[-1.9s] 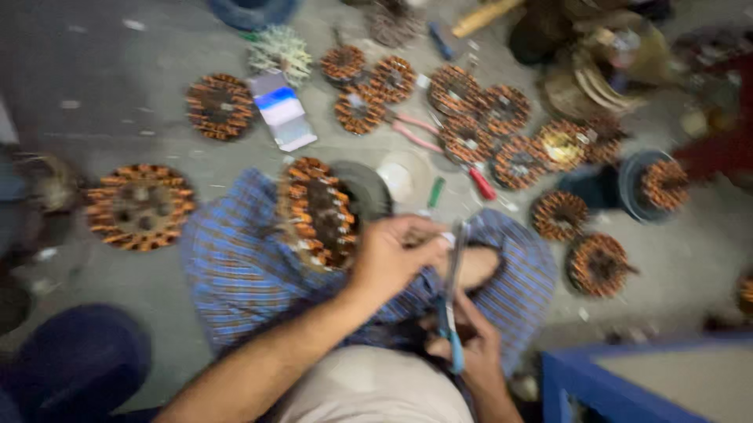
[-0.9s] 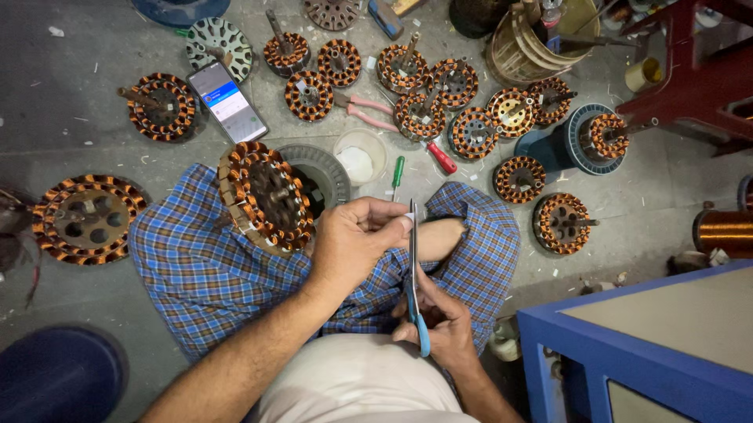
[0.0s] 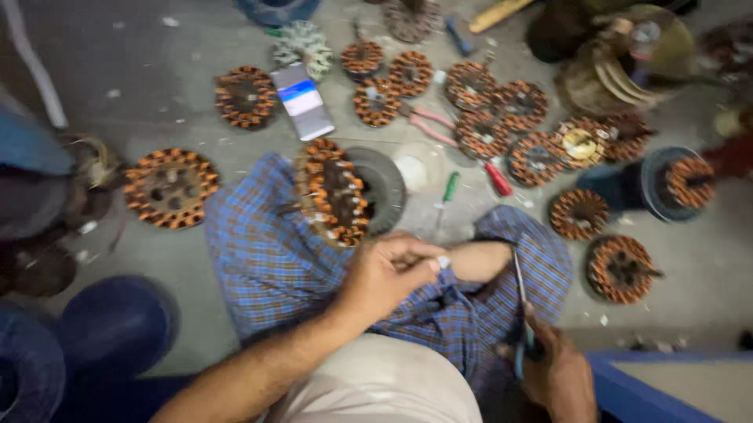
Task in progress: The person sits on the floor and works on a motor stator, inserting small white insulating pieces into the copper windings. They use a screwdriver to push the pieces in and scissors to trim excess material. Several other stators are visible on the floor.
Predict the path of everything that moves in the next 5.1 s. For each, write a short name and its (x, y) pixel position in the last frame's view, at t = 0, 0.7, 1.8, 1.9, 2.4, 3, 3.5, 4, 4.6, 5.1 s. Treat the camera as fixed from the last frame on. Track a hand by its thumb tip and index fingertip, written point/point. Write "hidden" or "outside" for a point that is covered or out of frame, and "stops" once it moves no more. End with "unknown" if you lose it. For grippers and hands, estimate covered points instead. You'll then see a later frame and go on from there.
copper-wound motor stator: (331, 193) (331, 193) (331, 193) (331, 193) (331, 193) (331, 193) (331, 193) (344, 182) (348, 186) (350, 178)
green-handled screwdriver: (447, 197) (447, 197) (447, 197) (447, 197) (447, 197) (447, 197) (447, 197) (447, 197) (447, 197) (434, 189)
small white insulating piece: (442, 262) (427, 276) (427, 276) (426, 274) (426, 271) (423, 274) (429, 273) (553, 272) (540, 269) (540, 269)
left hand: (438, 265)/(442, 256) (414, 279)/(418, 271) (418, 282)/(420, 270) (418, 281)/(419, 271) (417, 278)/(421, 271) (413, 280)/(413, 269) (421, 282)/(422, 268) (342, 196)/(324, 139) (368, 225)/(349, 135) (373, 240)/(359, 150)
right hand: (503, 347)/(528, 303) (433, 288)/(435, 275) (434, 285)/(435, 271) (431, 282)/(436, 271) (429, 278)/(437, 260) (432, 286)/(430, 268) (436, 283)/(438, 270) (553, 281)/(558, 267) (471, 230)/(476, 219) (426, 203)/(448, 185)

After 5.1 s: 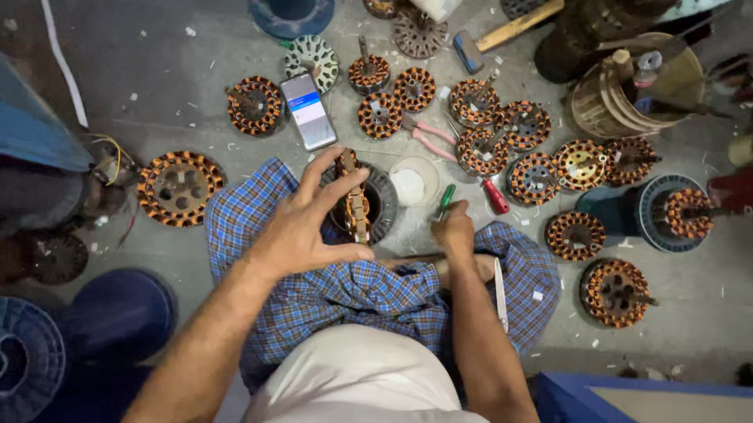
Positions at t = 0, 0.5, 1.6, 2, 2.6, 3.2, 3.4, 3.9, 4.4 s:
green-handled screwdriver: (442, 209) (469, 214) (413, 255) (417, 258) (413, 239) (399, 225) (388, 225) (409, 217) (417, 193)
left hand: (368, 260)/(361, 172) (350, 242)/(364, 184) (355, 229)/(367, 180) (353, 230)/(365, 181) (354, 231)/(363, 176) (370, 253)/(354, 207) stops
right hand: (433, 222)/(457, 206) (433, 228)/(448, 212) (382, 234)/(391, 235) (381, 236)/(392, 242) (383, 230)/(393, 222) (382, 219)/(403, 184) (378, 220)/(388, 186) (383, 215)/(408, 197) (387, 207)/(412, 164)

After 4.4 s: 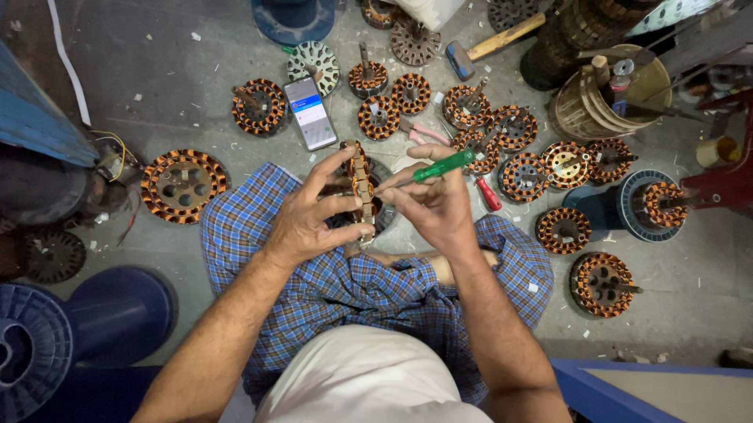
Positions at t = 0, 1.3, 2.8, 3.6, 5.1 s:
copper-wound motor stator: (361, 190) (367, 182) (377, 190) (367, 190) (370, 193)
green-handled screwdriver: (424, 174) (428, 296) (442, 346) stops
small white insulating piece: (532, 287) (532, 287) (499, 261) (434, 239) (386, 205)
left hand: (372, 239)/(361, 197) (378, 228)/(364, 193) (373, 216)/(372, 168) (367, 214)/(362, 167) (368, 217)/(363, 171)
right hand: (391, 193)/(415, 151) (445, 316)/(446, 300) (504, 277)/(507, 268) (441, 250)/(443, 242) (389, 217)/(395, 206)

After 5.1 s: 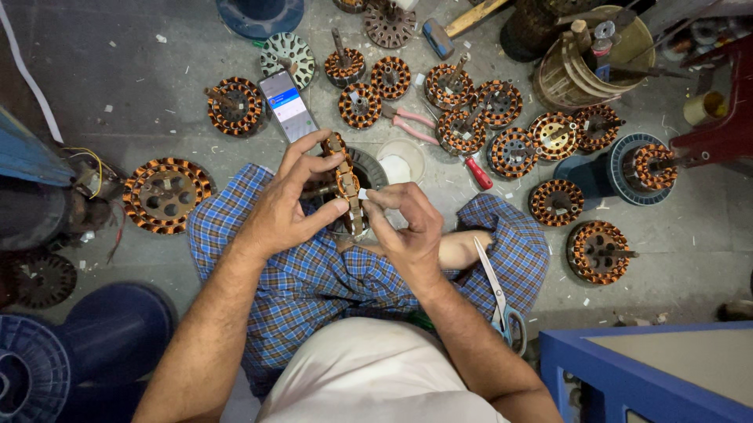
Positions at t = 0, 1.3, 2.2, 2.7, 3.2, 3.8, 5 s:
right hand: (368, 206)/(372, 194) (365, 207)/(364, 193) (368, 209)/(368, 200) (367, 209)/(363, 199) (362, 209)/(363, 200) (367, 203)/(363, 195) (360, 199)/(358, 179)

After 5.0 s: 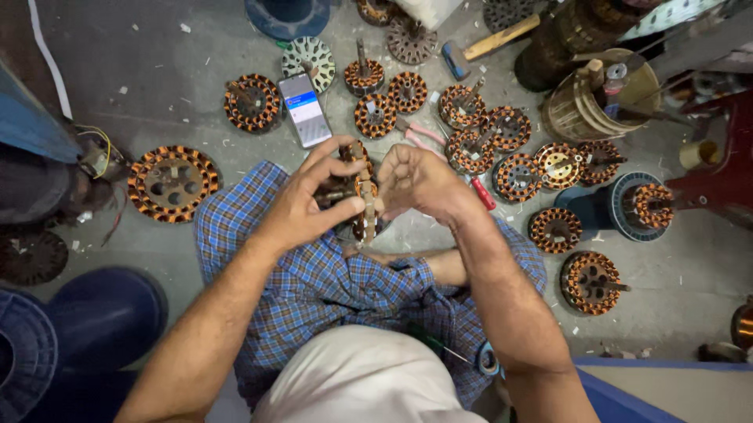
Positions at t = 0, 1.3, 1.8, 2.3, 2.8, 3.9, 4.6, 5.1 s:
green-handled screwdriver: (438, 343) (438, 337) (438, 260) (395, 267) (407, 270) (434, 239) (418, 278) (446, 246)
left hand: (360, 205)/(359, 168) (367, 249)/(362, 144) (371, 244)/(366, 144) (375, 243)/(368, 145) (372, 244)/(367, 146) (364, 217)/(371, 158) (360, 211)/(367, 160) (359, 208)/(369, 161)
right hand: (381, 200)/(381, 179) (437, 342)/(427, 311) (413, 248)/(442, 237) (382, 244)/(397, 242) (389, 237)/(412, 234) (397, 228)/(430, 218) (378, 232)/(388, 240) (394, 221)/(402, 226)

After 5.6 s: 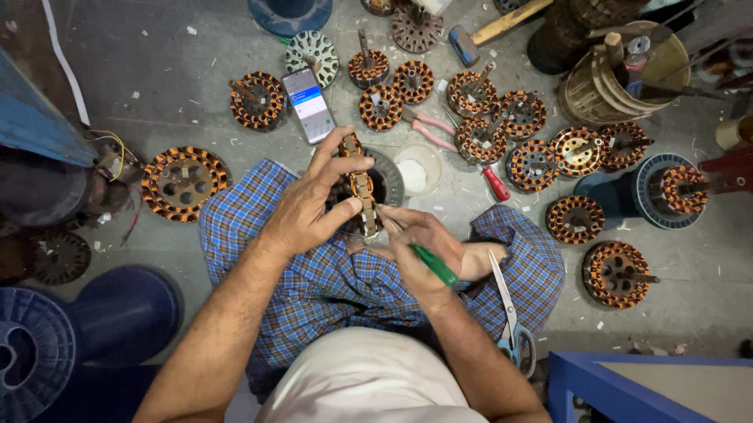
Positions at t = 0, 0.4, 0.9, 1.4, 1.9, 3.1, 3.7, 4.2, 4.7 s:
copper-wound motor stator: (360, 186) (359, 185) (358, 185) (354, 186) (351, 189) (350, 182) (326, 192) stops
green-handled screwdriver: (420, 253) (417, 256) (421, 201) (421, 212) (404, 216) (409, 201) (432, 201) (408, 214) (408, 214)
left hand: (357, 206)/(365, 158) (357, 207)/(366, 161) (355, 206)/(364, 159) (370, 225)/(361, 156) (371, 232)/(350, 195) (365, 224)/(353, 188) (320, 238)/(277, 193) (314, 241)/(286, 191) (313, 219)/(284, 171)
right hand: (390, 225)/(401, 234) (385, 224)/(399, 235) (386, 205)/(401, 203) (395, 208)/(408, 198) (382, 206)/(393, 203) (380, 196)/(395, 184) (426, 217)/(442, 192) (431, 202)/(435, 195) (411, 188)/(409, 180)

